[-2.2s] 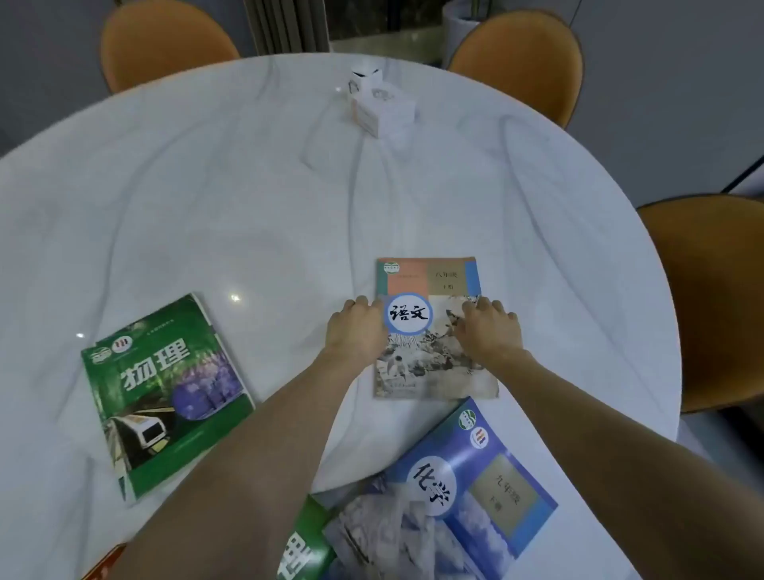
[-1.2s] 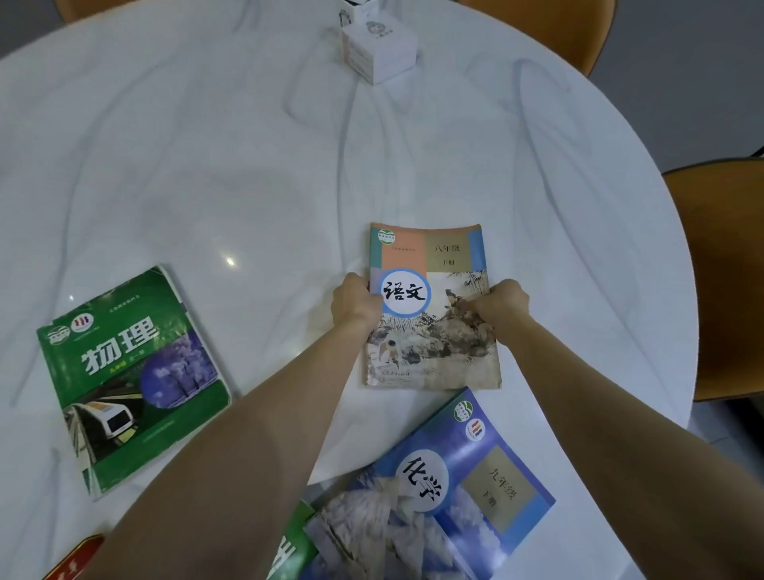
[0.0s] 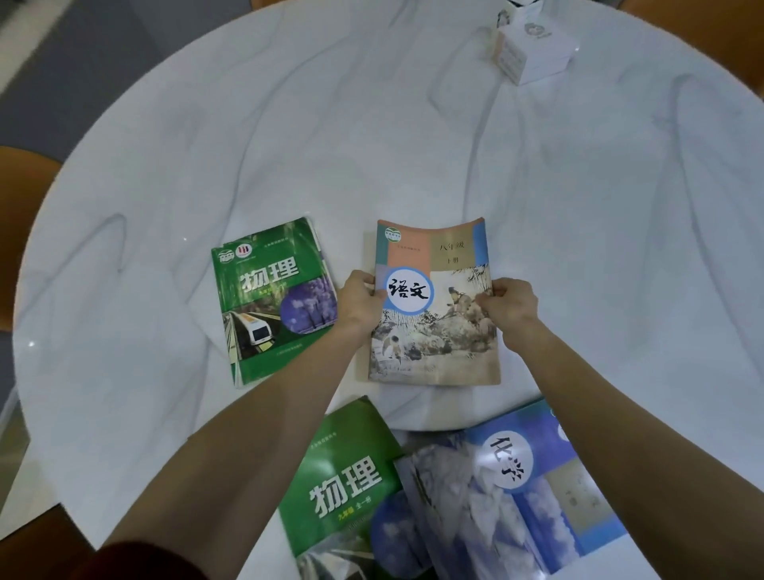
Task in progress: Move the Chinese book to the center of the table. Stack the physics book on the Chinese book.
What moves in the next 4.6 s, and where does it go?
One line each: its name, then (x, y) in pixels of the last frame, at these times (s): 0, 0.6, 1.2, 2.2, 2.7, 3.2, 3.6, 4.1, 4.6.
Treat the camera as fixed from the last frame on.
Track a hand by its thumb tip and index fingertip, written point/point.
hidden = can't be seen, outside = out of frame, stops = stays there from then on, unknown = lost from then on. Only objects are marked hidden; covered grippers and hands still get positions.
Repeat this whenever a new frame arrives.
worn dark green physics textbook: (277, 297) (277, 297) (277, 297) (279, 297) (283, 295) (286, 295) (306, 278) (396, 277) (436, 298)
left hand: (379, 290)/(372, 282) (373, 294)/(368, 291) (329, 297)/(326, 290) (240, 313)/(224, 306) (227, 311)/(225, 305) (238, 307)/(237, 294) (254, 285)/(258, 270) (347, 277)/(352, 260) (389, 294)/(391, 278)
right hand: (482, 299)/(480, 298) (488, 303)/(489, 306) (407, 289)/(404, 277) (302, 297)/(332, 272) (306, 296)/(336, 281) (316, 291)/(326, 288) (349, 269)/(353, 273) (444, 276)/(446, 279) (480, 298)/(488, 303)

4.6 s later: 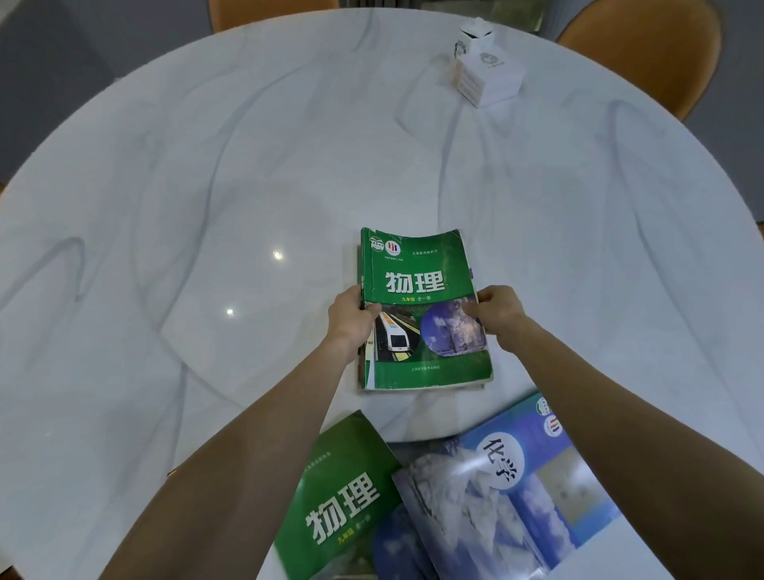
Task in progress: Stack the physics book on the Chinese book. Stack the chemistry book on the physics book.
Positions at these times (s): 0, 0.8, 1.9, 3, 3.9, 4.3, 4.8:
blue chemistry textbook: (504, 493) (504, 493) (504, 493) (494, 475) (492, 479) (498, 458) (462, 349)
left hand: (375, 307)/(376, 291) (371, 309)/(362, 305) (368, 340)/(366, 333) (468, 452)/(464, 423) (465, 446)/(479, 423) (455, 425)/(461, 401) (393, 347)/(396, 327)
right hand: (463, 306)/(471, 310) (469, 316)/(476, 325) (467, 332)/(467, 330) (560, 560)/(569, 557) (548, 563)/(562, 557) (571, 521)/(580, 512) (542, 375)/(538, 355)

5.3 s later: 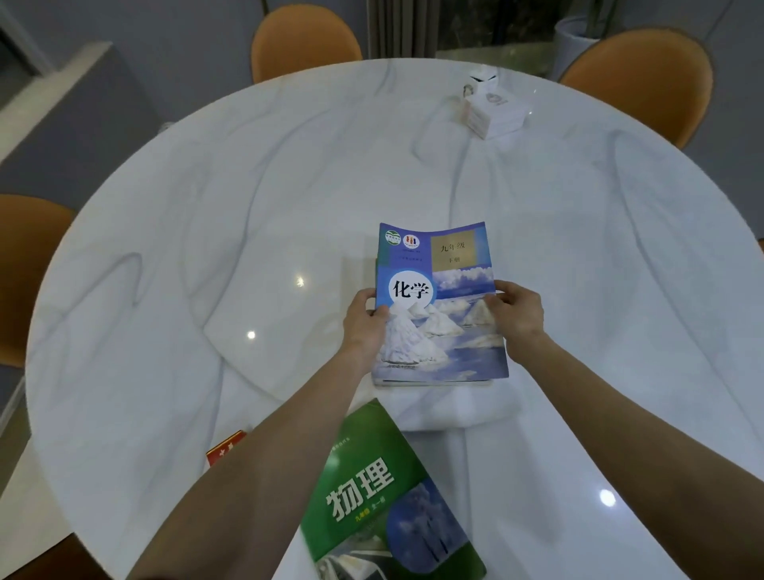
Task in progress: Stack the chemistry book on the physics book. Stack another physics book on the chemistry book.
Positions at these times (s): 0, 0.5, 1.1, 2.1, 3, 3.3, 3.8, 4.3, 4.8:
bright green physics textbook: (380, 505) (380, 505) (380, 505) (380, 505) (380, 505) (378, 505) (382, 500) (377, 503) (393, 415)
left hand: (382, 308)/(381, 295) (383, 313)/(379, 303) (382, 320)/(375, 318) (369, 324)/(364, 325) (323, 460)/(315, 445) (320, 522)/(302, 507) (321, 545)/(307, 535) (304, 550)/(296, 528) (314, 425)/(316, 402)
right hand: (490, 295)/(486, 285) (479, 306)/(476, 296) (480, 307)/(476, 311) (469, 308)/(469, 311) (411, 440)/(415, 425) (412, 470)/(414, 438) (420, 478)/(426, 478) (414, 480)/(413, 479) (450, 389)/(447, 393)

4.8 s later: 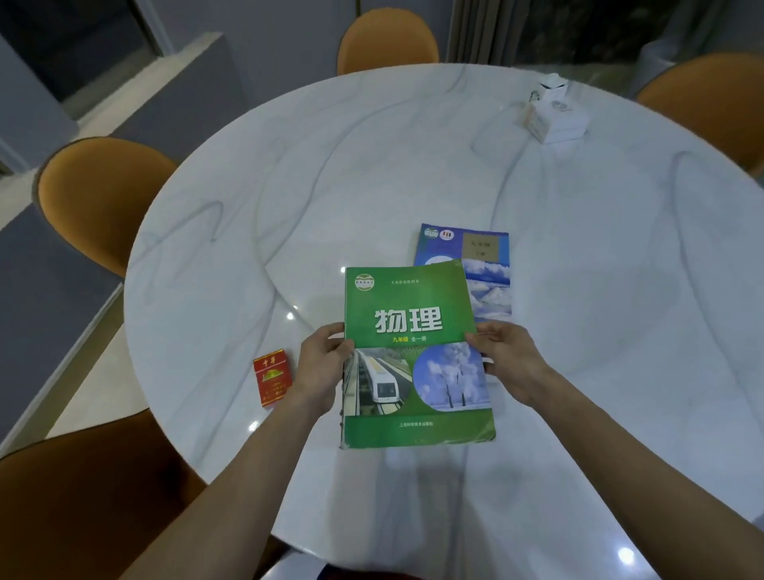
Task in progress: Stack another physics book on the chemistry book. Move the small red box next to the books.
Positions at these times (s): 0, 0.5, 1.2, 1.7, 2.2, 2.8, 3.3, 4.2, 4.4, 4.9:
bright green physics textbook: (413, 352) (458, 282) stops
left hand: (347, 340)/(351, 325) (400, 262)/(403, 252) (419, 259)/(426, 253) (415, 264)/(416, 265) (415, 268)/(415, 268) (412, 267)/(407, 263) (376, 288)/(376, 276) (273, 388)/(262, 359) (281, 393)/(263, 352) (287, 395)/(278, 356)
right hand: (467, 333)/(464, 333) (511, 278)/(506, 277) (512, 281)/(508, 280) (514, 280)/(508, 286) (513, 281)/(510, 284) (510, 272)/(516, 275) (433, 275)/(438, 274) (307, 359)/(311, 350) (292, 365)/(302, 353) (282, 375)/(288, 363)

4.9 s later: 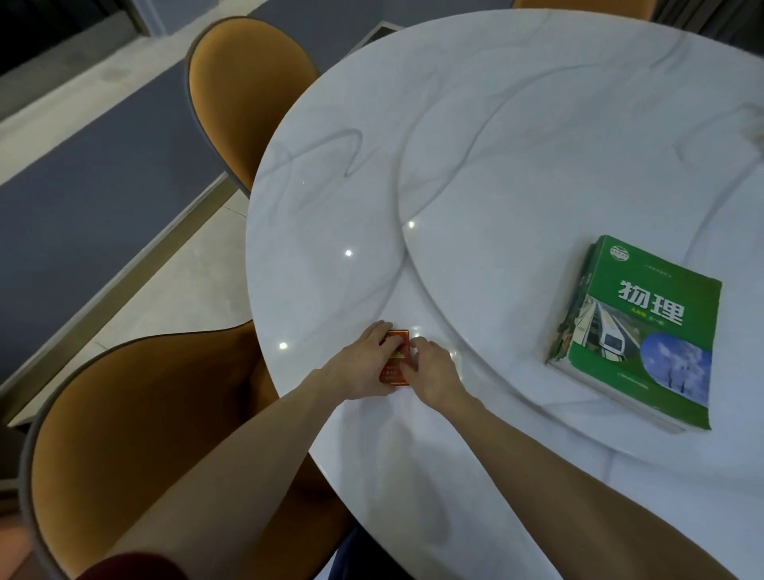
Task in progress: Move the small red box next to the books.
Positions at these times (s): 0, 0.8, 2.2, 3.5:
small red box: (395, 358) (459, 340) outside outside
left hand: (405, 385)/(401, 336) (459, 371)/(467, 319) outside outside
right hand: (404, 360)/(409, 347) (476, 349)/(474, 325) outside outside

